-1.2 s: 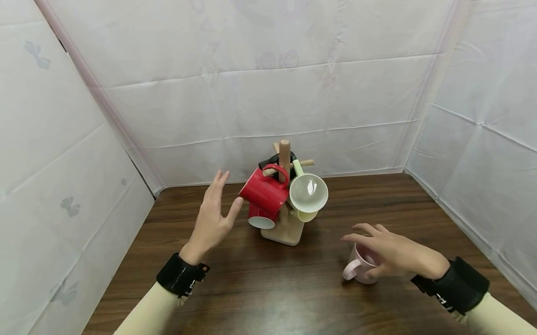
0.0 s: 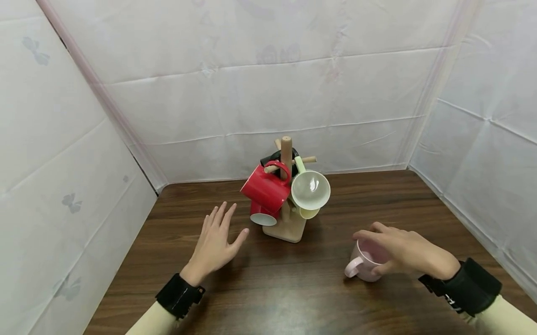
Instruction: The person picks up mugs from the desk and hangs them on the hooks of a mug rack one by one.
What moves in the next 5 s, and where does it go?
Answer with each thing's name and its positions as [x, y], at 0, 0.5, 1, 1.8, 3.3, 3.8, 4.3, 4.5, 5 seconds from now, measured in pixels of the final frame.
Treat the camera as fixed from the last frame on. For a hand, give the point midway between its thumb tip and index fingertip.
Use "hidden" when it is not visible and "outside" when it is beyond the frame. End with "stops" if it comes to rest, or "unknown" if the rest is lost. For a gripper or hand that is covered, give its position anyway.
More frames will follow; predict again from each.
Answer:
pink mug: [366, 262] [365, 261] [330, 255] [299, 239] [295, 231] [292, 228] stops
left hand: [234, 219] [240, 224] [273, 248] [282, 243] [276, 229] stops
right hand: [357, 258] [356, 256] [327, 245] [303, 227] [302, 217] [301, 215] [302, 215] [303, 215] [306, 220]

